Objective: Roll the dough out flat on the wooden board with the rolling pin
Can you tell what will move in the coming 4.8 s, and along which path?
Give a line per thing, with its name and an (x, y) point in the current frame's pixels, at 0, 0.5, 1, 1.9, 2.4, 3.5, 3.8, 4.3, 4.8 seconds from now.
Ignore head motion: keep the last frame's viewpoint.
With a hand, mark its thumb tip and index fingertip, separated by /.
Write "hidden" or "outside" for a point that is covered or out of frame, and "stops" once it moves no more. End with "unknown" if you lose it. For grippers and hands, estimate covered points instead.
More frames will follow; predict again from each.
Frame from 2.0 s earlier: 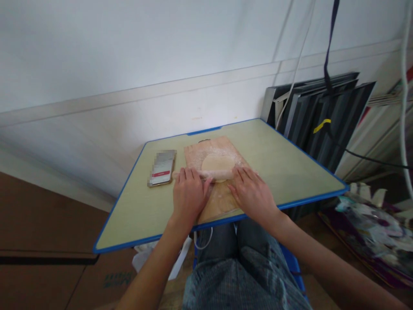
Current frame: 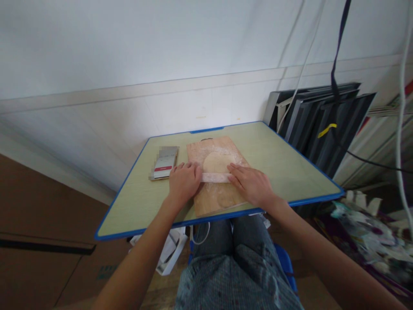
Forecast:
wooden rolling pin: (214, 177) (216, 166) (215, 171) (216, 167) (216, 162) stops
left hand: (199, 167)/(199, 167) (201, 154)/(199, 158) (201, 158)/(199, 163) (199, 153)/(197, 158) (201, 149)/(200, 152) stops
right hand: (230, 177)/(227, 168) (227, 156)/(227, 153) (229, 163)/(227, 158) (229, 157)/(229, 158) (231, 149)/(232, 154) (230, 153)/(229, 155) stops

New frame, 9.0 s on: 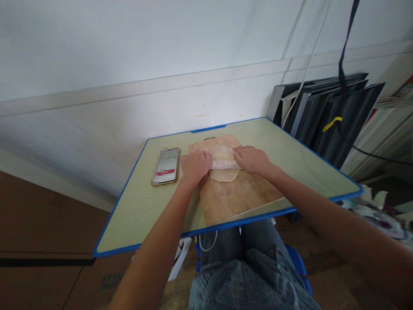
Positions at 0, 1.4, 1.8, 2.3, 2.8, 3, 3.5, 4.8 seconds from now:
wooden rolling pin: (223, 164) (211, 176) (211, 180) (208, 175) (214, 182) (210, 179) (217, 181) (215, 180)
left hand: (206, 153)/(203, 159) (203, 191)/(202, 180) (206, 192)/(200, 198) (207, 183)/(196, 194) (211, 193)/(202, 199) (209, 190)/(200, 196) (213, 196)/(206, 197) (215, 193)/(204, 194)
right hand: (236, 154)/(234, 153) (209, 155)/(206, 147) (215, 156)/(210, 151) (204, 153)/(203, 146) (218, 158)/(213, 152) (206, 155)/(204, 147) (221, 156)/(214, 149) (218, 153)/(213, 148)

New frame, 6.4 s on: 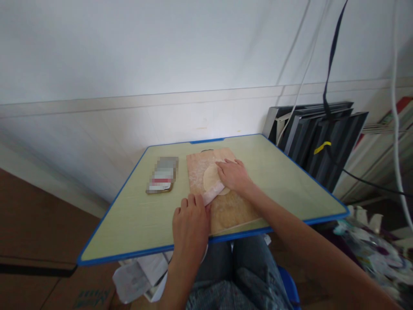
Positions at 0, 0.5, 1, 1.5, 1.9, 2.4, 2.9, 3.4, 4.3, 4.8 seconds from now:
wooden rolling pin: (212, 194) (205, 181) (210, 192) (209, 191) (210, 186) (211, 187) (211, 179) (210, 189) (212, 182) (216, 173)
left hand: (206, 205)/(200, 204) (202, 188)/(192, 191) (206, 200)/(196, 199) (206, 198)/(194, 195) (204, 185)/(195, 182) (202, 182)/(201, 177) (203, 168)/(198, 174) (200, 184)/(201, 174) (205, 171)/(203, 171) (208, 158)/(204, 163)
right hand: (220, 168)/(217, 164) (209, 163)/(209, 159) (219, 172)/(217, 168) (219, 177)/(218, 175) (220, 174)/(218, 167) (222, 181)/(219, 173) (218, 171)/(219, 167) (218, 200)/(218, 181) (223, 179)/(223, 175) (224, 163)/(225, 164)

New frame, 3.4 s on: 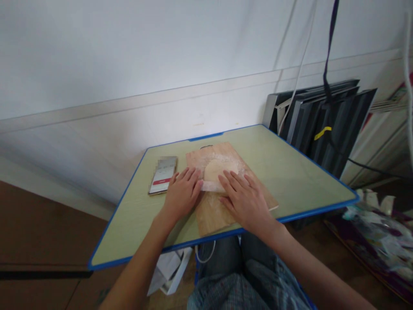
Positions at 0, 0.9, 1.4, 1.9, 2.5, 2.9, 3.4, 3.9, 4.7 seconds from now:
wooden rolling pin: (211, 186) (213, 179) (216, 170) (215, 175) (217, 168) stops
left hand: (200, 182)/(201, 172) (204, 168)/(203, 169) (207, 155)/(203, 160) (204, 164)/(202, 171) (205, 155)/(202, 161) (205, 161)/(202, 166) stops
right hand: (220, 197)/(219, 177) (223, 176)/(224, 170) (224, 159)/(225, 159) (226, 167)/(228, 172) (229, 159)/(229, 160) (228, 162)/(229, 166) stops

